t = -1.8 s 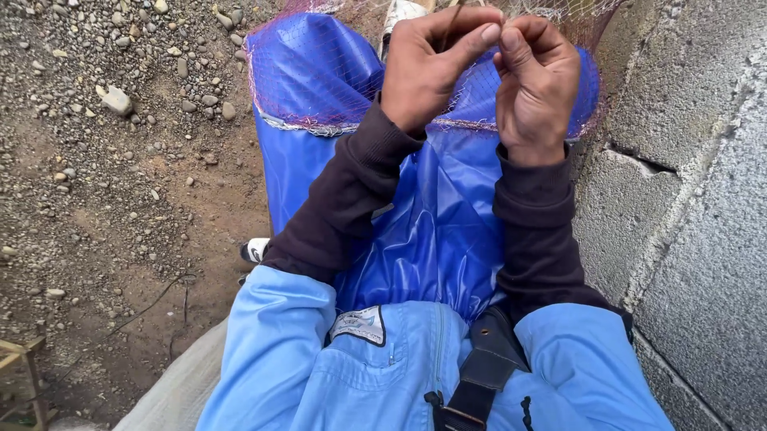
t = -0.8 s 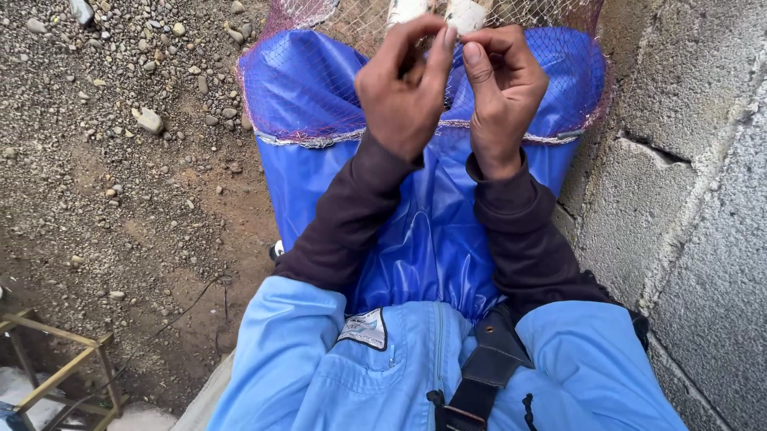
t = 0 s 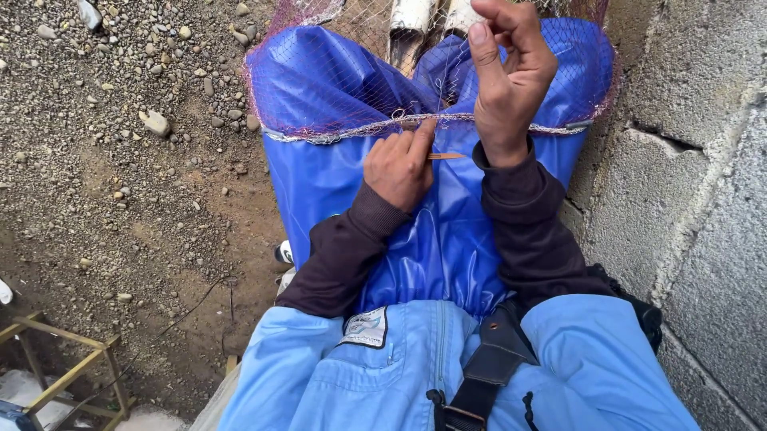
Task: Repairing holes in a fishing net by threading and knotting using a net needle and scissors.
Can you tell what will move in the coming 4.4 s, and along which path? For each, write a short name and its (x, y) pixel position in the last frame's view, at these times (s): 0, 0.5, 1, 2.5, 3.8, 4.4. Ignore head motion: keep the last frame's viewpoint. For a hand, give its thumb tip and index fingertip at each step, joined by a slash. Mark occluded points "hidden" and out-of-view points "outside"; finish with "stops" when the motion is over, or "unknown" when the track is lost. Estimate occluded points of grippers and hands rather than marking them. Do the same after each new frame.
wooden net needle: (429, 157) (429, 166) (430, 165) (434, 149) (431, 145) (429, 141)
pink mesh fishing net: (431, 67) (431, 71) (432, 74) (439, 79) (433, 78) (445, 79)
left hand: (424, 141)/(429, 114) (444, 157)/(435, 140) (435, 162)/(426, 148) (426, 156)/(420, 151) (423, 154)/(417, 150) (428, 147)/(419, 143)
right hand: (472, 28)/(474, 9) (468, 24)/(470, 1) (467, 24)/(466, 17) (450, 32)/(459, 20) (473, 16)/(469, 12) (486, 22)/(491, 10)

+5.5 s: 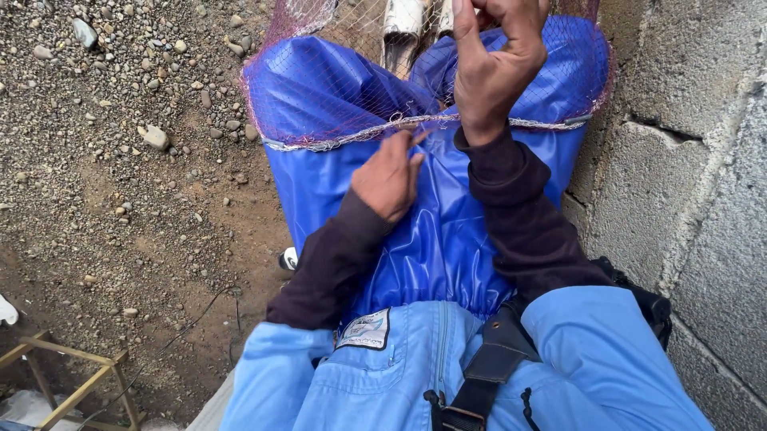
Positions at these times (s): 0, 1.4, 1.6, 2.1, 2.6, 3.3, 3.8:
wooden net needle: (411, 142) (441, 129) (411, 75) (306, 55) (374, 40) (371, 20) (383, 26)
pink mesh fishing net: (429, 69) (413, 69) stops
left hand: (415, 156)/(408, 135) (458, 122)/(467, 115) (433, 79)/(440, 61) (313, 53)/(308, 49) (402, 35)/(401, 17) (411, 20)/(414, 5) (436, 69)/(439, 36)
right hand: outside/(462, 6) (455, 44)/(463, 44) (468, 39)/(473, 32) (470, 37)/(479, 30) (460, 43)/(470, 35) (456, 47)/(465, 36) (458, 46)/(462, 37)

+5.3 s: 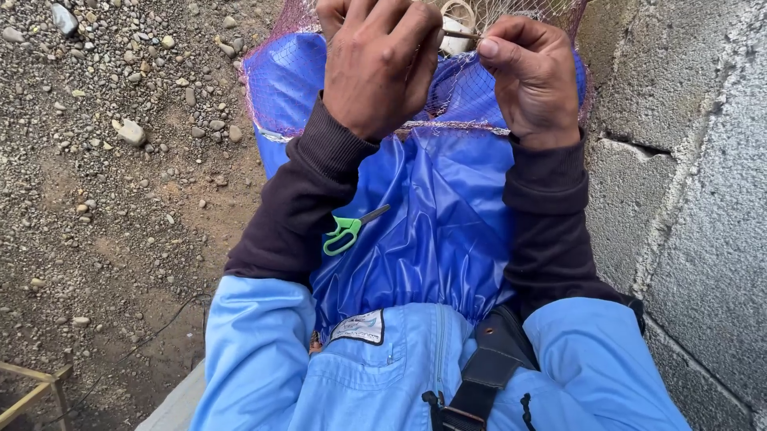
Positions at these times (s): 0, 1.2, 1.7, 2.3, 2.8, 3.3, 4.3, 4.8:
wooden net needle: (434, 32) (422, 126) (447, 139) (452, 163) (423, 141) (447, 152) (423, 37) (501, 126)
left hand: (437, 29)/(435, 22) (419, 121)/(429, 80) (451, 132)/(467, 102) (453, 154)/(469, 130) (436, 137)/(445, 116) (451, 143)/(467, 110) (444, 31)/(439, 18) (521, 151)/(534, 147)
right hand: (485, 48)/(491, 40) (468, 53)/(475, 44) (452, 59)/(461, 56) (452, 54)/(463, 58) (485, 33)/(489, 13) (455, 45)/(459, 40) (473, 30)/(475, 18) (473, 35)/(476, 19)

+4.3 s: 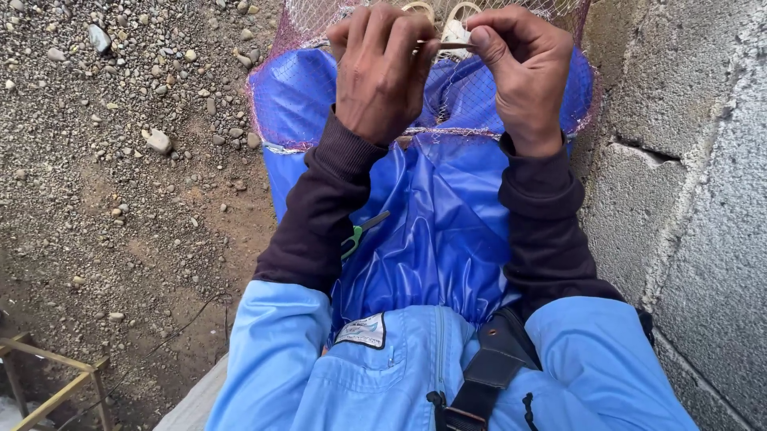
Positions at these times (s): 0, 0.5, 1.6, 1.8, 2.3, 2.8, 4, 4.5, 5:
wooden net needle: (417, 44) (496, 130) (402, 96) (387, 132) (343, 124) (381, 149) hidden hidden (442, 48)
pink mesh fishing net: (434, 78) (423, 76) (442, 80) (436, 80) (437, 82) (439, 85) stops
left hand: (438, 37)/(433, 24) (517, 154)/(529, 150) (436, 85)/(463, 73) (426, 111)/(452, 90) (371, 113)/(374, 107) (405, 138)/(408, 133) unknown
right hand: (467, 35)/(469, 23) (469, 39)/(471, 23) (452, 24)/(459, 28) (453, 21)/(458, 26) (461, 45)/(460, 38) (471, 64)/(469, 61) (469, 63)/(470, 65) (470, 64)/(472, 64) (475, 61)/(476, 63)

